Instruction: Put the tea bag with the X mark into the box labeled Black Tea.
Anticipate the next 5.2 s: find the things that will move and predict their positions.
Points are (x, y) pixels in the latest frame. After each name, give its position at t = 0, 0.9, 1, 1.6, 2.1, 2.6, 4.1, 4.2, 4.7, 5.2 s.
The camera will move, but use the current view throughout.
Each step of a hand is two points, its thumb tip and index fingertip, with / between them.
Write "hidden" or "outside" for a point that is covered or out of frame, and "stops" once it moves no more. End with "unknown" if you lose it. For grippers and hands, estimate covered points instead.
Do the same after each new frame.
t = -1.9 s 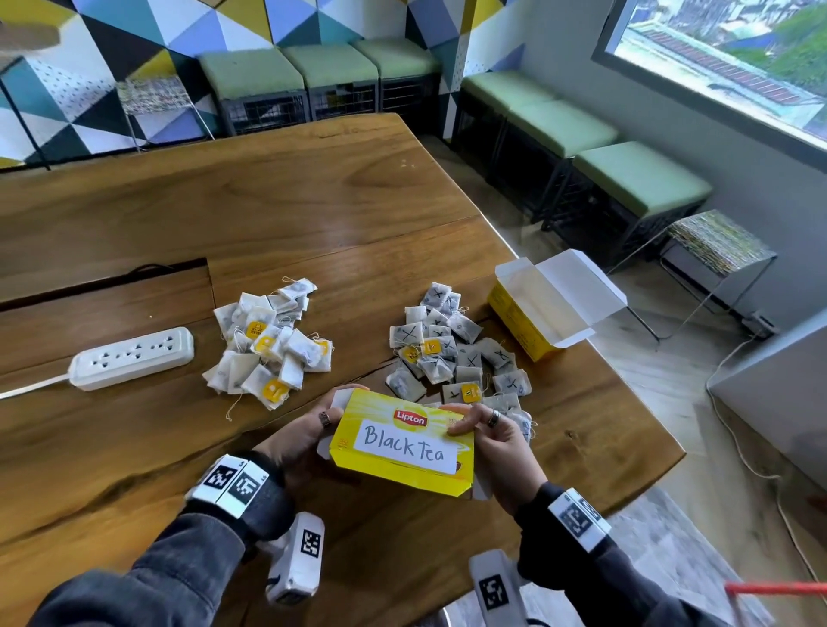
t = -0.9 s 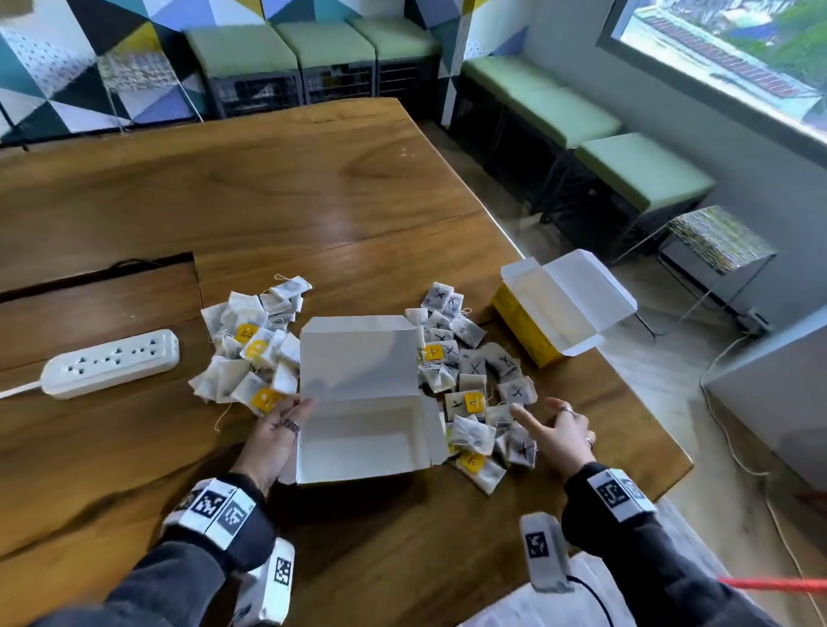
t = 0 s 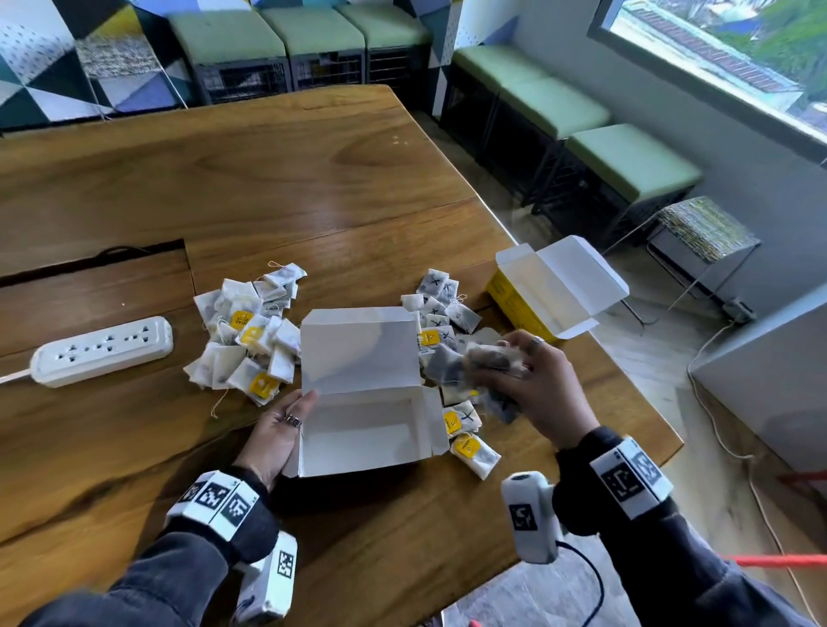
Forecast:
bunch of X-marked tea bags: (481, 372) (363, 437) (365, 438) (387, 441) stops
X-marked tea bags with yellow tag: (464, 388) (464, 388) (464, 388) (456, 388) (459, 382) (346, 414) (335, 451) stops
bunch of X-marked tea bags: hidden hidden hidden hidden hidden (486, 381) (486, 381) (486, 381) (485, 364) (507, 338)
left hand: (320, 387)/(318, 387) (318, 396)/(325, 398) (316, 396)/(323, 396) (315, 397)/(323, 396) (316, 396)/(324, 395) (316, 398)/(330, 397) (303, 397)/(308, 398) stops
right hand: (469, 374)/(489, 359) (390, 439)/(400, 434) (392, 444)/(410, 445) (455, 386)/(480, 355) (457, 387)/(471, 384) (359, 424)/(364, 418) (468, 440)/(474, 398) (479, 439)/(479, 402) (462, 385)/(505, 344) (494, 346)/(507, 336)

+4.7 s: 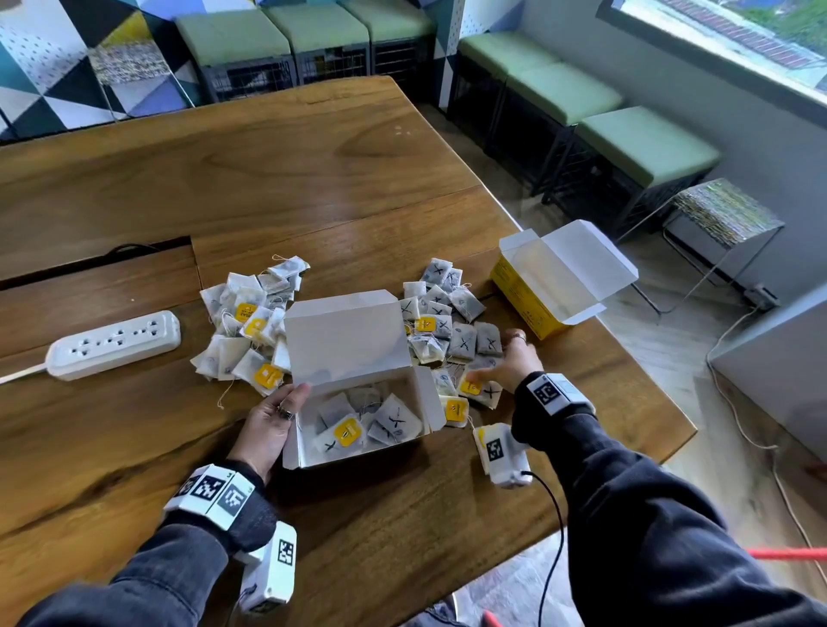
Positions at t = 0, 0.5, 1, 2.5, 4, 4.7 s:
yellow Lipton box labeled Black Tea: (354, 407) (354, 407) (356, 407) (355, 409) (332, 403) (332, 403)
bunch of X-marked tea bags: (488, 352) (510, 324) (483, 369) (364, 415) (350, 416) (350, 416)
bunch of X-marked tea bags with yellow tags: (475, 443) (475, 443) (475, 443) hidden (497, 454) (443, 407)
left hand: (306, 386)/(312, 388) (308, 387)/(316, 390) (308, 389)/(314, 394) (309, 386)/(317, 386) (282, 380)/(286, 373) (284, 383)/(286, 377)
right hand: (466, 373)/(510, 332) (498, 333)/(511, 323) (467, 386)/(486, 335) (379, 420)/(388, 413) (480, 464)/(478, 424) (426, 413)/(452, 384)

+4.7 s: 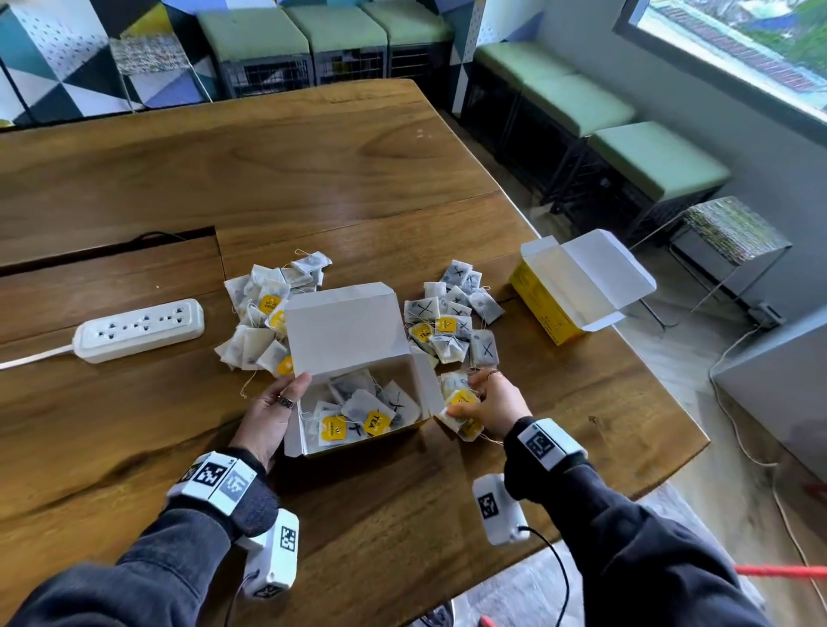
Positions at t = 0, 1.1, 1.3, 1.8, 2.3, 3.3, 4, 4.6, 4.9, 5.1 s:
bunch of X-marked tea bags with yellow tags: (463, 406) (351, 414) (350, 415) (350, 415) (350, 415) (350, 415) hidden hidden hidden hidden
bunch of X-marked tea bags: (483, 348) (483, 348) (483, 348) (492, 352) (436, 346) (390, 361) (369, 408) (362, 408) (385, 409) (385, 409)
right hand: (445, 412)/(470, 385) (356, 393)/(363, 380) (461, 316)/(466, 315) (487, 350)/(499, 345) (425, 346)/(437, 339) (391, 360)/(385, 322) (378, 407)/(378, 394) (347, 430)/(355, 417) (387, 349)/(383, 351) (462, 310)/(474, 299)

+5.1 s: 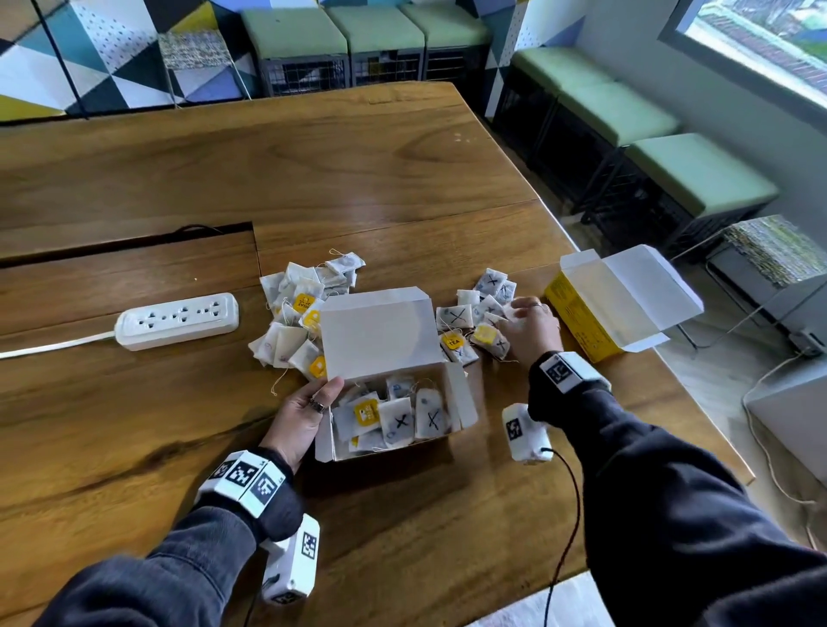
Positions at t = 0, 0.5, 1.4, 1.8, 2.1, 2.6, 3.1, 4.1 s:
yellow Lipton box labeled Black Tea: (388, 402) (387, 401) (390, 402) (389, 402) (388, 403) (386, 403) (389, 403) (360, 405)
X-marked tea bags with yellow tag: (491, 337) (518, 326) (353, 423) (348, 423) (353, 435) (396, 411) stops
bunch of X-marked tea bags: (456, 334) (456, 334) (456, 334) (456, 334) (456, 334) (456, 334) (457, 338) (451, 367)
left hand: (341, 377)/(349, 375) (346, 370)/(350, 372) (339, 378)/(354, 377) (340, 381)/(352, 379) (349, 377)/(354, 379) (338, 381)/(348, 381) (350, 379)/(351, 376) (308, 387)/(322, 390)
right hand: (497, 321)/(508, 310) (502, 314)/(521, 320) (352, 417)/(352, 403) (362, 408)/(361, 395) (369, 434)/(363, 405) (472, 321)/(476, 321) (455, 322)/(458, 321) (437, 385)/(449, 369)

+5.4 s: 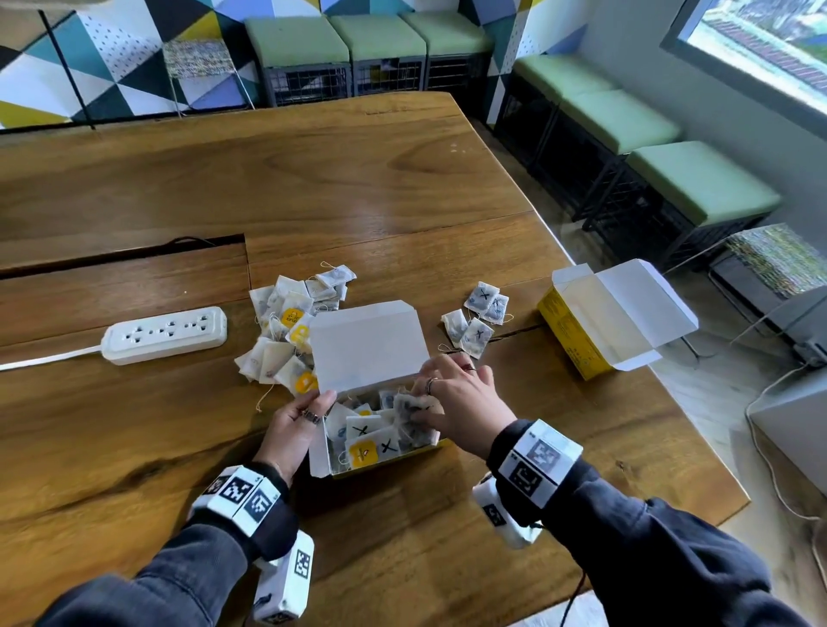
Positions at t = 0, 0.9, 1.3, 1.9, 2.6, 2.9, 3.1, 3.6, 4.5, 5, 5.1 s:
yellow Lipton box labeled Black Tea: (376, 416) (378, 418) (378, 417) (378, 418) (377, 418) (384, 410) (394, 397) stops
bunch of X-marked tea bags: (413, 412) (410, 415) (409, 418) (405, 417) (377, 413) (393, 394) stops
bunch of X-marked tea bags: (473, 328) (473, 328) (473, 328) (473, 328) (473, 328) (473, 328) (473, 328) (461, 322) (421, 403) (428, 399) (428, 399)
left hand: (333, 391)/(340, 390) (334, 394)/(342, 392) (335, 395)/(343, 395) (333, 393)/(344, 394) (334, 392)/(344, 390) (339, 386)/(349, 387) (347, 373)/(352, 373) (349, 372)/(358, 372) stops
right hand: (408, 412)/(409, 389) (412, 427)/(417, 414) (416, 403)/(417, 390) (407, 384)/(409, 379) (380, 411)/(381, 402) (410, 377)/(401, 373) (472, 331)/(478, 310) (451, 320)/(463, 320) (417, 407)/(410, 397) (483, 310)/(496, 301) (483, 309)/(502, 292)

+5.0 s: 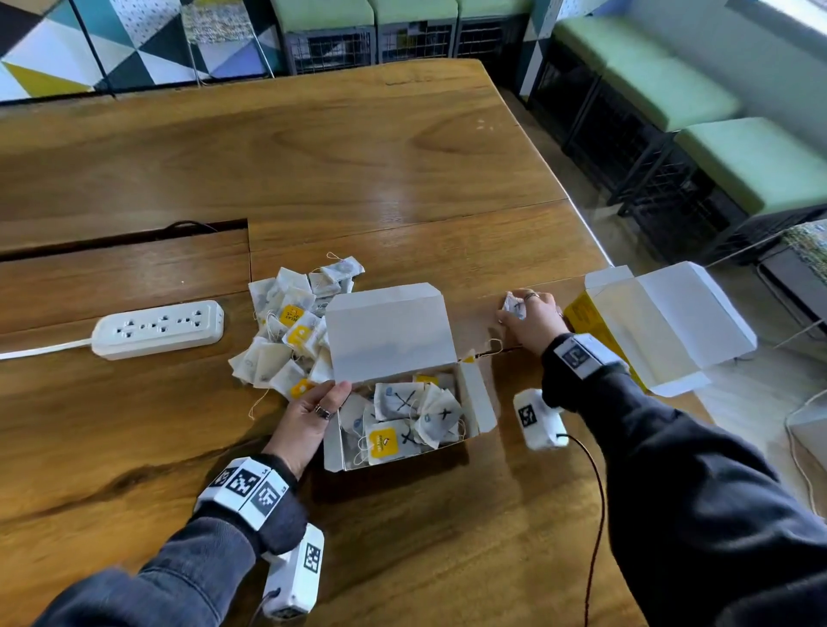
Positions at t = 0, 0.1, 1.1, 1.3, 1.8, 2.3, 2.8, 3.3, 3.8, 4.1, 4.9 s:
yellow Lipton box labeled Black Tea: (399, 407) (397, 408) (388, 420) (387, 419) (390, 415) (391, 418) (428, 419) (481, 419) (489, 428) (488, 426) (483, 422)
X-marked tea bag: (514, 306) (513, 308) (486, 362) (481, 336) (360, 430) (358, 437) (387, 439) (387, 439) hidden hidden hidden
left hand: (348, 384)/(359, 387) (347, 384)/(358, 388) (347, 389)/(351, 393) (347, 393)/(352, 394) (337, 392)/(350, 397) (339, 385)/(354, 395) (380, 414)/(376, 373) (428, 408)/(433, 335) (471, 465)/(466, 378) (475, 469)/(458, 372) (434, 447)/(466, 393)
right hand: (502, 314)/(517, 302) (503, 312)/(525, 292) (472, 362)/(473, 360) (472, 334)/(475, 330) (346, 431)/(351, 408) (352, 470)/(356, 458) (486, 412)/(488, 381) (526, 424)/(542, 376) (526, 477)/(517, 398) (512, 469)/(513, 406) (490, 481)/(507, 393)

